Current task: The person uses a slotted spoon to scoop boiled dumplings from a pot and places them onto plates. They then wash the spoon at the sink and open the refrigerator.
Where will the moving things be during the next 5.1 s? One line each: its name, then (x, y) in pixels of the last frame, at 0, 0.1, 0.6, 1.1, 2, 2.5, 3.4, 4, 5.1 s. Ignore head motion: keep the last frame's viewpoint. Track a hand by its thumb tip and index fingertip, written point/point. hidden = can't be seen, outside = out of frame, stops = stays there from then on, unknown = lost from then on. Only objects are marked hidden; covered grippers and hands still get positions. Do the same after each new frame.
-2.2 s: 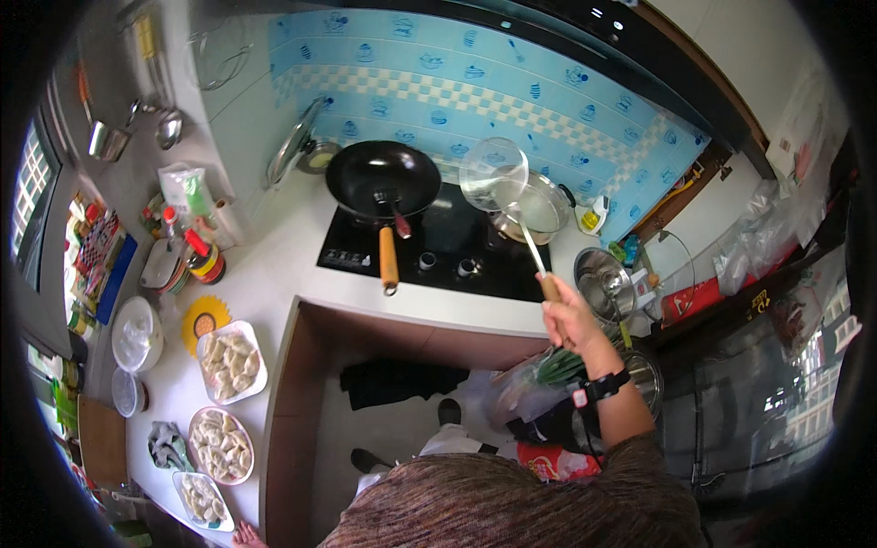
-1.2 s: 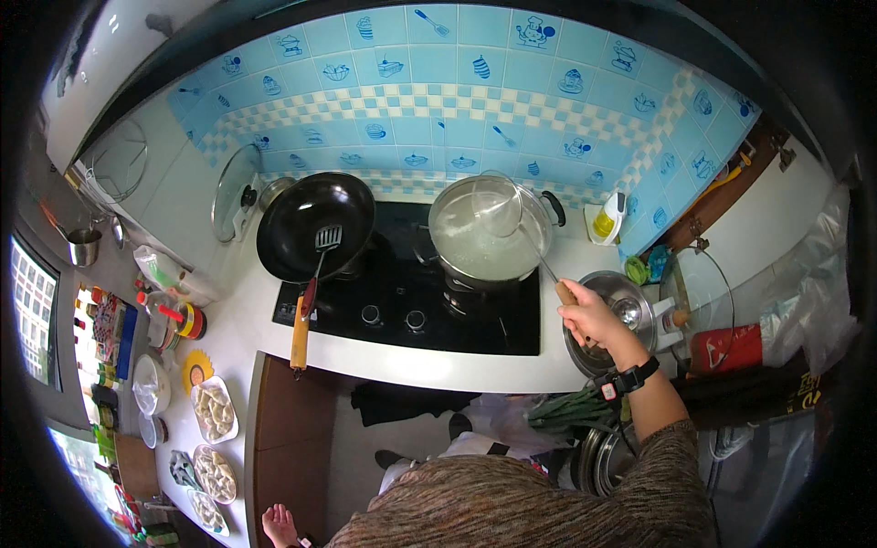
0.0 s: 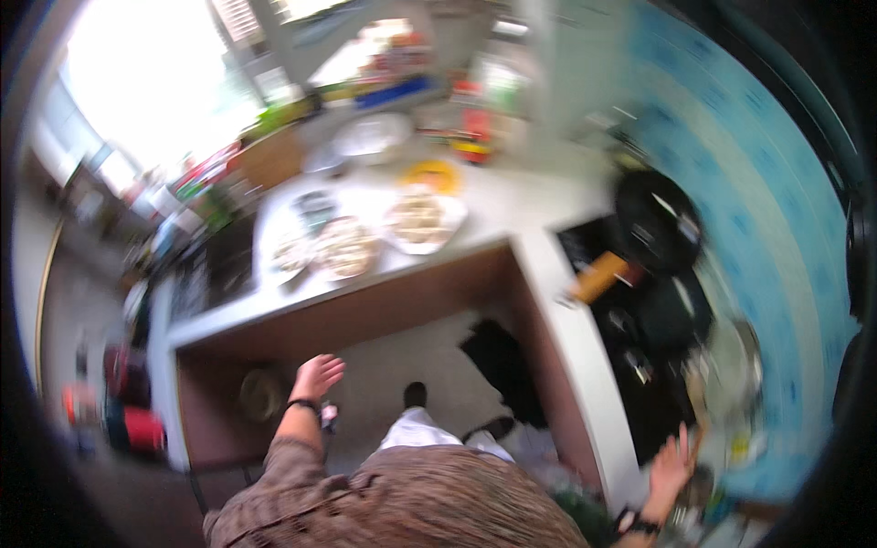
glass pot lid with black knob: hidden hidden hidden hidden hidden (237, 267) (537, 179) (745, 324) (733, 368)
left hand: (322, 355)/(333, 357) (308, 353)/(316, 354) (229, 319)/(233, 324) (196, 313)/(198, 314) (188, 280)/(189, 277) (222, 255)/(223, 253) (508, 142)/(519, 138) (744, 300)/(747, 294) (735, 347)/(739, 341)
right hand: (692, 441)/(682, 426) (668, 442)/(660, 431) (518, 369)/(514, 375) (488, 319)/(484, 331) (416, 430)/(422, 430) (498, 478)/(505, 480) (627, 355)/(633, 351) (619, 423)/(616, 420) (720, 516)/(714, 510)

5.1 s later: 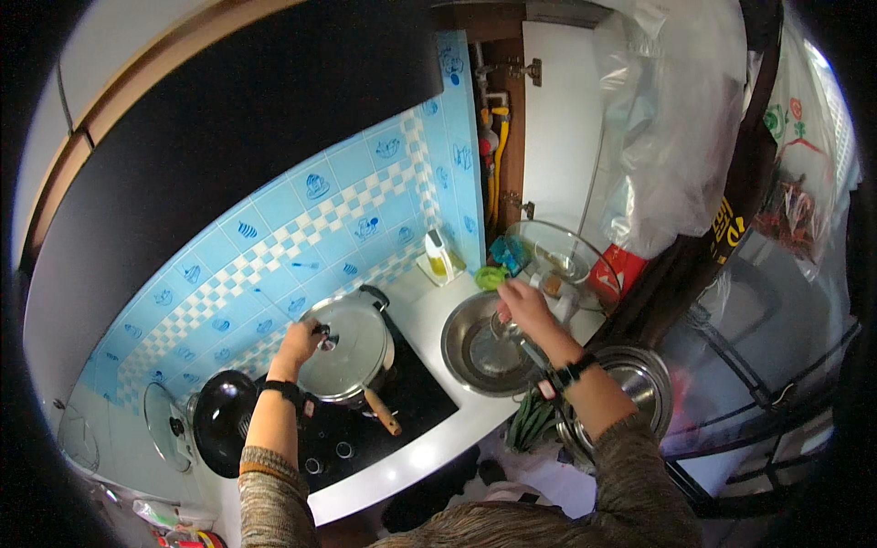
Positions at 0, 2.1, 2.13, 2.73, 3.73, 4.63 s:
stainless steel basin: (491, 344) (500, 337) (500, 336) (492, 324) (428, 456) hidden
steel ladle with green handle: (525, 348) (525, 348) (525, 348) (510, 357) (470, 485) hidden
left hand: (323, 337)/(319, 329) (335, 503)/(331, 496) (336, 506)/(332, 499) (364, 543)/(358, 537) outside unknown
right hand: (501, 286)/(498, 293) (545, 353)/(539, 365) (540, 353)/(534, 365) (538, 346)/(540, 348) (486, 443)/(488, 443) unknown

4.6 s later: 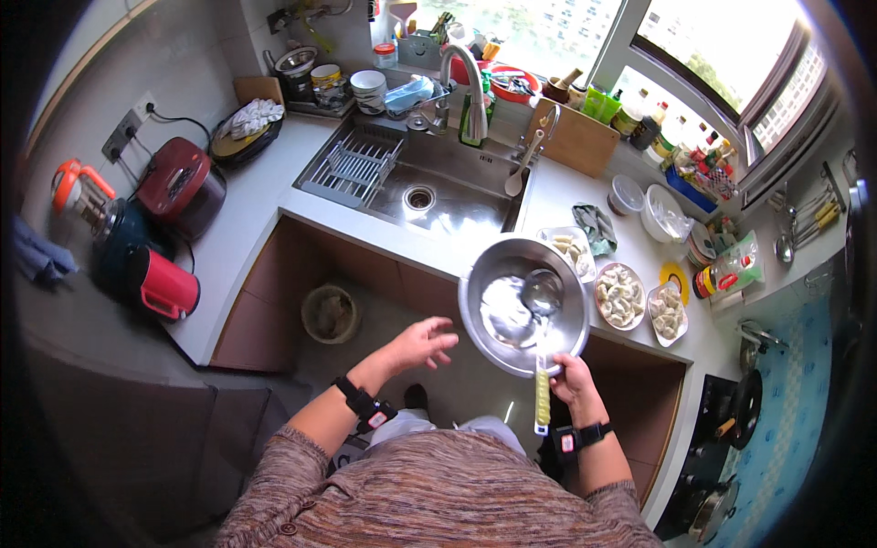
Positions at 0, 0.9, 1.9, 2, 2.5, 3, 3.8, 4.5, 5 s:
stainless steel basin: (523, 306) (448, 207) stops
steel ladle with green handle: (543, 342) (475, 219) (479, 214) (477, 214) (470, 207) (469, 197) (482, 193) (467, 217) (461, 197)
left hand: (455, 337)/(451, 324) (407, 223)/(411, 224) (438, 136)/(436, 143) (436, 130)/(440, 137) (435, 129)/(442, 136) (435, 132)/(440, 137) (488, 204)/(490, 207) (475, 204)/(475, 204) (458, 199)/(459, 200)
right hand: (555, 353)/(549, 353) (484, 254)/(483, 256) (474, 241)/(470, 243) (474, 239)/(468, 241) (469, 230)/(460, 230) (470, 216)/(460, 217) (477, 193)/(465, 196) (428, 110)/(425, 85) (425, 86)/(433, 87)

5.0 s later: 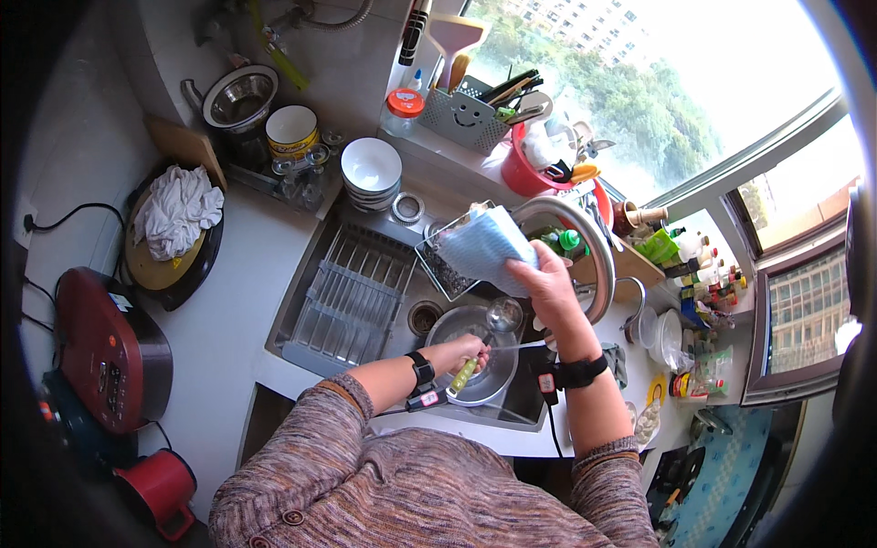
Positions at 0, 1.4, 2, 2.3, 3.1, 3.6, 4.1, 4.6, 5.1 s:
steel ladle with green handle: (486, 340) (500, 357) (493, 351) (484, 347) (473, 375) (469, 371) (477, 369) (470, 372) (473, 378)
blue dishcloth: (485, 248) (620, 310) stops
tan loofah scrubber: (474, 211) (474, 211) (506, 219) (525, 267) (491, 336) (484, 331) (490, 319) (486, 337) (490, 348)
left hand: (487, 350)/(488, 351) (506, 345)/(509, 351) (496, 359)/(496, 364) (486, 360)/(486, 356) (488, 364)/(491, 366) (475, 380)/(476, 354) (483, 382)/(484, 354) (467, 392)/(472, 362) (465, 404)/(469, 372)
right hand: (508, 266)/(512, 256) (509, 315)/(508, 289) (507, 232)/(507, 219) (519, 290)/(530, 282) (494, 352)/(491, 350) (488, 340)/(492, 343) (499, 327)/(494, 325) (492, 346)/(488, 350) (496, 349)/(493, 348)

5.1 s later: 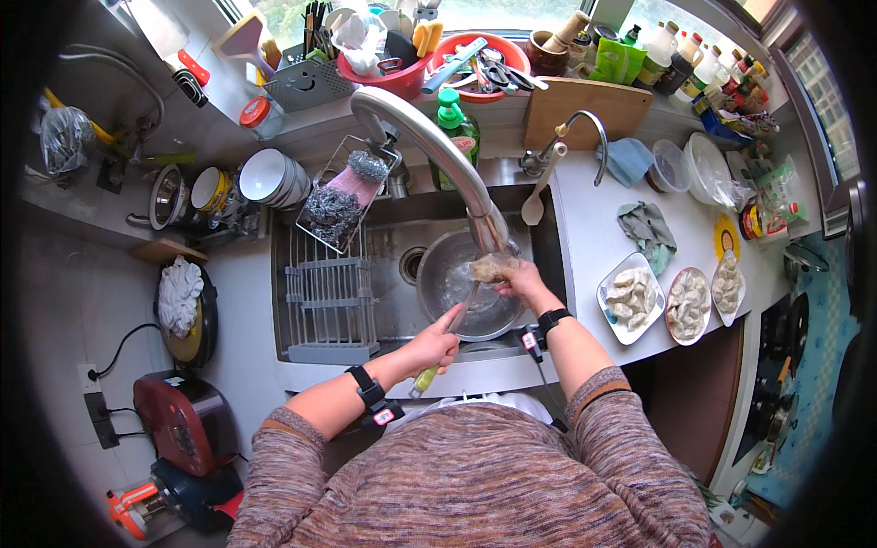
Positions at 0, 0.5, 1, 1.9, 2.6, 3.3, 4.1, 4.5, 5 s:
tan loofah scrubber: (488, 269) (496, 293) (495, 272) (487, 256) (493, 293) (481, 252) (461, 269) (449, 286) (488, 256)
left hand: (457, 345)/(459, 307) (442, 343)/(449, 309) (420, 345)/(416, 339) (433, 359)/(430, 354) (403, 357)/(404, 349) (419, 363)/(416, 360) (450, 349)/(448, 347) (463, 335)/(461, 334) (440, 344)/(436, 333)
right hand: (496, 267)/(495, 266) (490, 289)/(483, 283) (494, 269)/(485, 260) (496, 255)/(495, 255) (489, 284)/(478, 278) (500, 243)/(507, 240) (476, 273)/(463, 278) (463, 289)/(450, 296) (500, 255)/(485, 260)

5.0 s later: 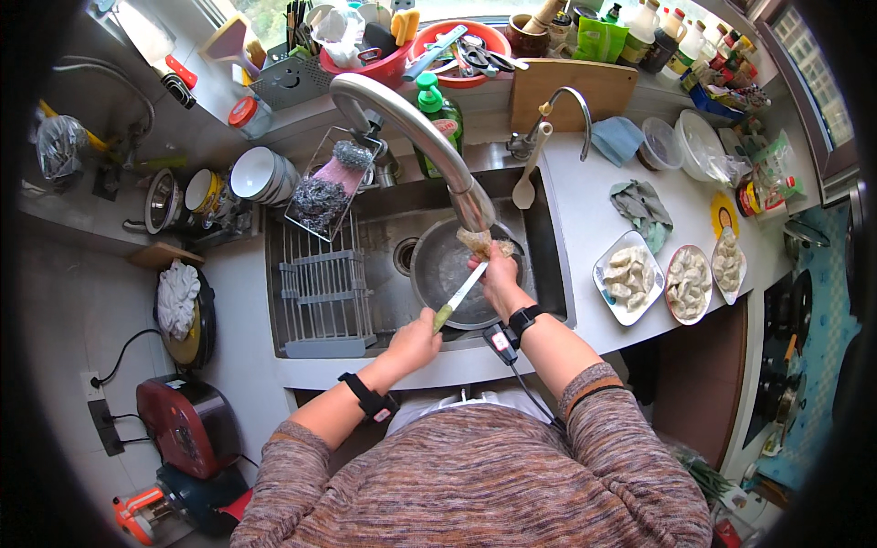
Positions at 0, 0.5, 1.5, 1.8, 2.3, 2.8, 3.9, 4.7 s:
steel ladle with green handle: (466, 286) (460, 294) (432, 290) (438, 288) (438, 285) (445, 299) (462, 270) (498, 233)
tan loofah scrubber: (481, 242) (482, 243) (489, 247) (491, 264) (507, 246) (493, 275) (466, 256) (536, 300)
left hand: (436, 332)/(431, 321) (444, 342)/(445, 328) (390, 319)/(400, 300) (390, 315)/(391, 310) (388, 311)/(390, 306) (395, 324)/(399, 312) (445, 303)/(440, 288) (461, 253)/(474, 248)
right hand: (493, 241)/(479, 247) (482, 251)/(497, 232) (496, 247)/(504, 232) (494, 261)/(505, 251) (506, 244)/(521, 232) (502, 269)/(506, 263) (464, 272)/(459, 273) (536, 314)/(538, 309)

